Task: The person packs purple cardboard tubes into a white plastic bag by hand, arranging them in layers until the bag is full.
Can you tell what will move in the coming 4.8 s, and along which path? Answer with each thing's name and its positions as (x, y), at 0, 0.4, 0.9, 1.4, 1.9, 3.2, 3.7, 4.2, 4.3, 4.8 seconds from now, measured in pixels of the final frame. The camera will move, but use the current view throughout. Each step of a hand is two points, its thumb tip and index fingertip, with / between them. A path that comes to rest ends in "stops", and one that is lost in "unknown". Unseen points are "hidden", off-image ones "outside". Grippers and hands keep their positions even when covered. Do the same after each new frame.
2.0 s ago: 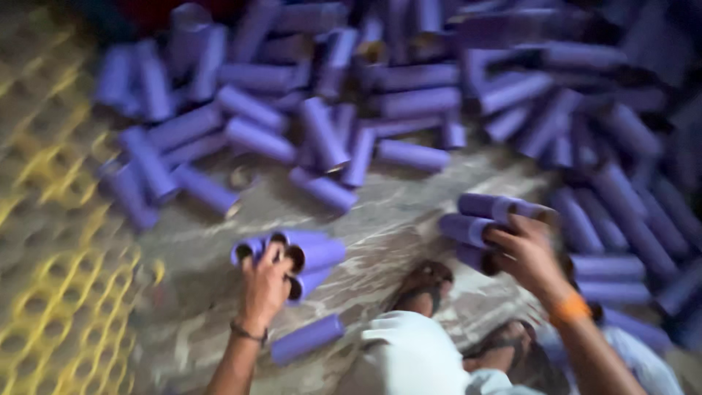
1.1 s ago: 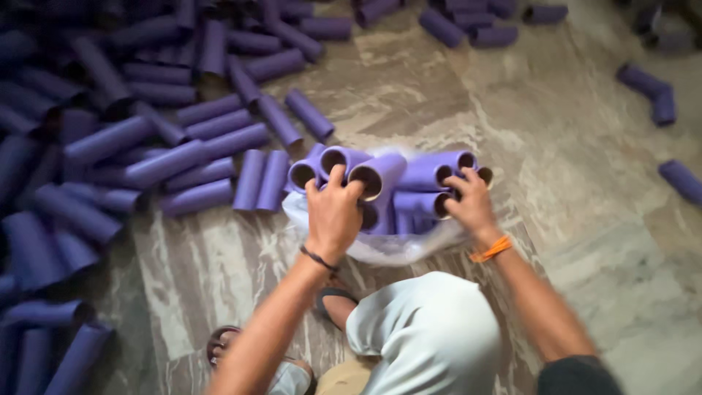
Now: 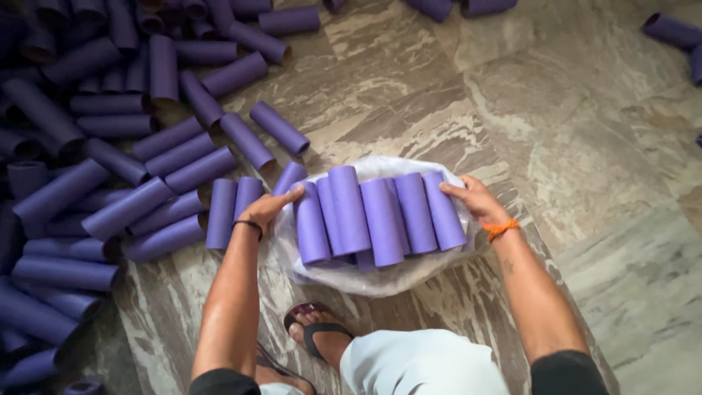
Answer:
white plastic bag: (375, 227) (379, 230) (395, 230) (392, 232) (392, 227) (372, 234) (378, 239) (378, 227) (384, 232) (387, 230)
bunch of purple cardboard tubes: (329, 216) (351, 236) (351, 236) (351, 236) (351, 236) (331, 241) (332, 240) stops
bunch of purple cardboard tubes: (415, 214) (428, 223) (428, 223) (428, 223) (428, 223) (411, 232) (412, 231) (413, 225) (426, 228) (430, 218)
left hand: (300, 189)/(291, 194) (297, 231)/(279, 214) (295, 255)/(292, 235) (317, 262)/(307, 226) (283, 244)/(280, 242) (411, 276)/(419, 257) (401, 272)/(414, 253) (452, 282)/(467, 270) (482, 280)/(491, 268) (428, 238)/(433, 221)
right hand: (443, 187)/(447, 185) (470, 226)/(482, 209) (503, 229)/(506, 221) (472, 229)/(491, 204) (500, 226)/(499, 214) (502, 241)/(510, 223) (504, 244)/(511, 222) (507, 226)/(508, 210) (514, 228)/(517, 210) (509, 223)/(516, 198)

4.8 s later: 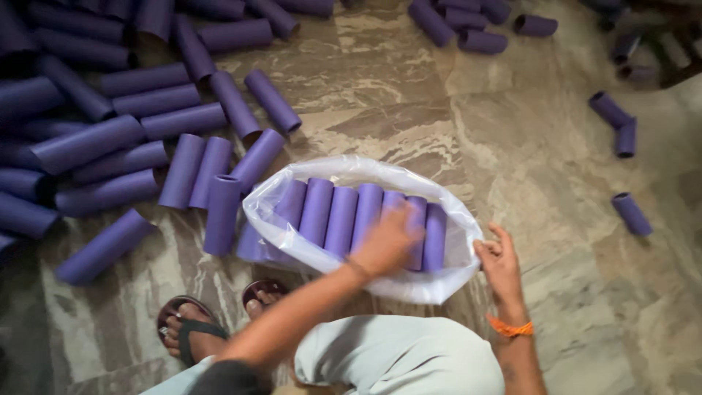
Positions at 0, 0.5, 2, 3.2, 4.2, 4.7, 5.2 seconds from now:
white plastic bag: (362, 230) (355, 237) (359, 234) outside stops
left hand: (400, 242)/(407, 228) (226, 208)/(231, 200) (237, 184)/(243, 181) outside outside outside outside
right hand: (475, 243)/(484, 223) (493, 256)/(491, 239) (499, 245)/(497, 237) (164, 317)/(139, 299) outside outside outside

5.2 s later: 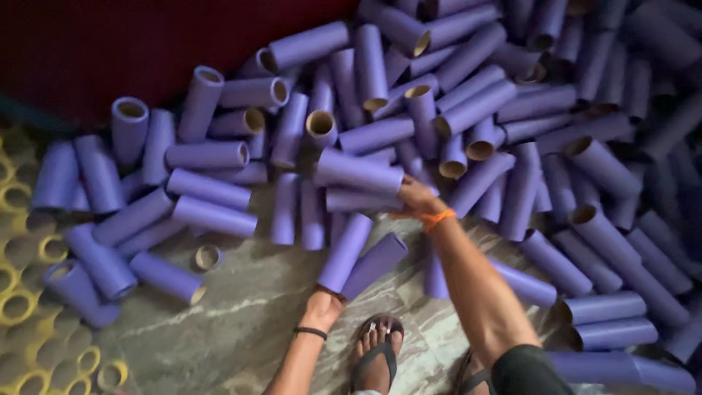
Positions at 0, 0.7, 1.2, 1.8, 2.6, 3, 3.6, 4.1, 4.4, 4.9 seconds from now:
white plastic bag: (620, 386) (620, 386) (620, 386) (620, 386) (620, 386) (620, 386) (620, 386) (620, 386) (620, 386) outside
bunch of purple cardboard tubes: (360, 260) (357, 255) (314, 242) (279, 225) (330, 291) (448, 342) outside outside outside outside
bunch of purple cardboard tubes: (362, 183) (373, 189) (448, 156) (446, 272) (489, 306) outside outside outside outside outside
left hand: (330, 277)/(335, 268) (334, 269)/(338, 262) (309, 278)/(297, 261) (280, 252)/(271, 243) (313, 310)/(319, 292) (393, 298)/(409, 282) outside outside outside outside
right hand: (391, 184)/(388, 173) (404, 199)/(397, 188) (442, 192)/(462, 175) (469, 305)/(459, 293) (484, 327)/(481, 308) outside/(578, 385) outside outside outside outside

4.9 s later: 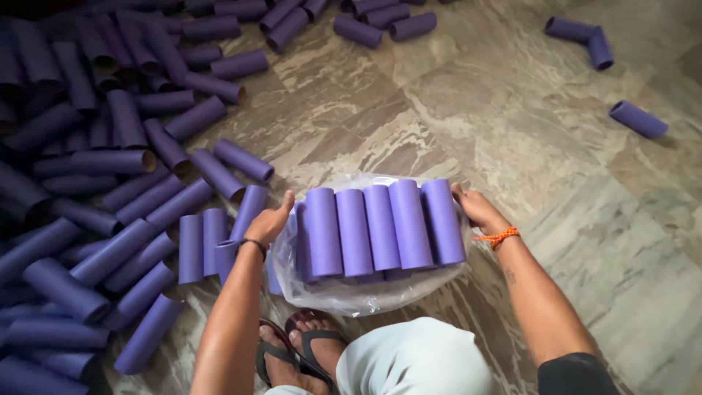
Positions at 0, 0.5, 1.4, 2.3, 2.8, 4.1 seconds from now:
white plastic bag: (371, 244) (364, 231) (378, 221) (395, 220) (401, 202) (361, 197)
left hand: (292, 197)/(278, 219) (262, 221)/(259, 215) (212, 255)/(222, 237) (258, 275)/(255, 255) (253, 241)/(256, 225) (187, 311)/(171, 290)
right hand: (454, 187)/(448, 202) (470, 208)/(475, 194) (529, 192)/(523, 187) (321, 279)/(296, 267) (280, 272)/(266, 249) (260, 283)/(258, 274)

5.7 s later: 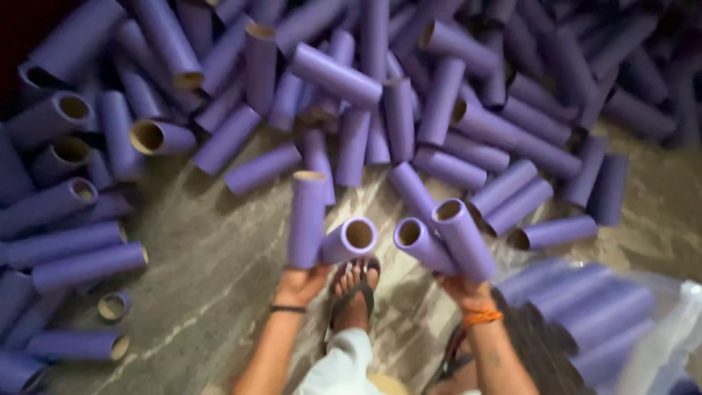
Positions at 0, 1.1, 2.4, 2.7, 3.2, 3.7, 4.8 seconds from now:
white plastic bag: (609, 329) (609, 329) (609, 329) (609, 329) (609, 329) (609, 329) (577, 340)
bunch of purple cardboard tubes: (327, 227) (271, 178) (229, 185) (279, 201) outside (679, 349) (686, 358)
bunch of purple cardboard tubes: (446, 244) (392, 127) (405, 215) (432, 233) outside outside outside
left hand: (311, 244)/(315, 238) (254, 206)/(249, 197) (207, 217)/(211, 200) (278, 210)/(292, 195) outside outside (646, 300)/(647, 291)
right hand: (458, 245)/(450, 231) (398, 151)/(393, 145) (426, 247)/(410, 227) (436, 264)/(426, 246) outside outside outside

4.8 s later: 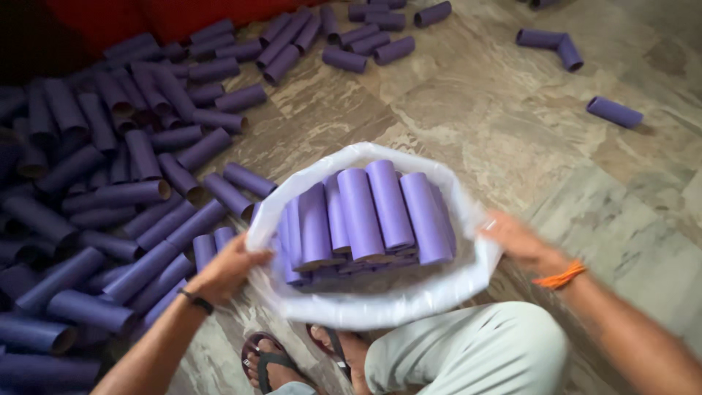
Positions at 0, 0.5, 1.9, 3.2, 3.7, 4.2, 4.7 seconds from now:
white plastic bag: (373, 236) (364, 214) (381, 218) (368, 226) (395, 179) stops
bunch of purple cardboard tubes: (404, 211) (404, 211) (416, 202) hidden hidden hidden hidden
left hand: (265, 246)/(268, 236) (371, 244)/(375, 212) (441, 244)/(453, 230) (249, 211)/(249, 198) outside outside outside
right hand: (484, 228)/(476, 225) (493, 179)/(497, 162) (516, 195)/(519, 169) (282, 245)/(278, 241) (170, 380)/(144, 394) outside outside

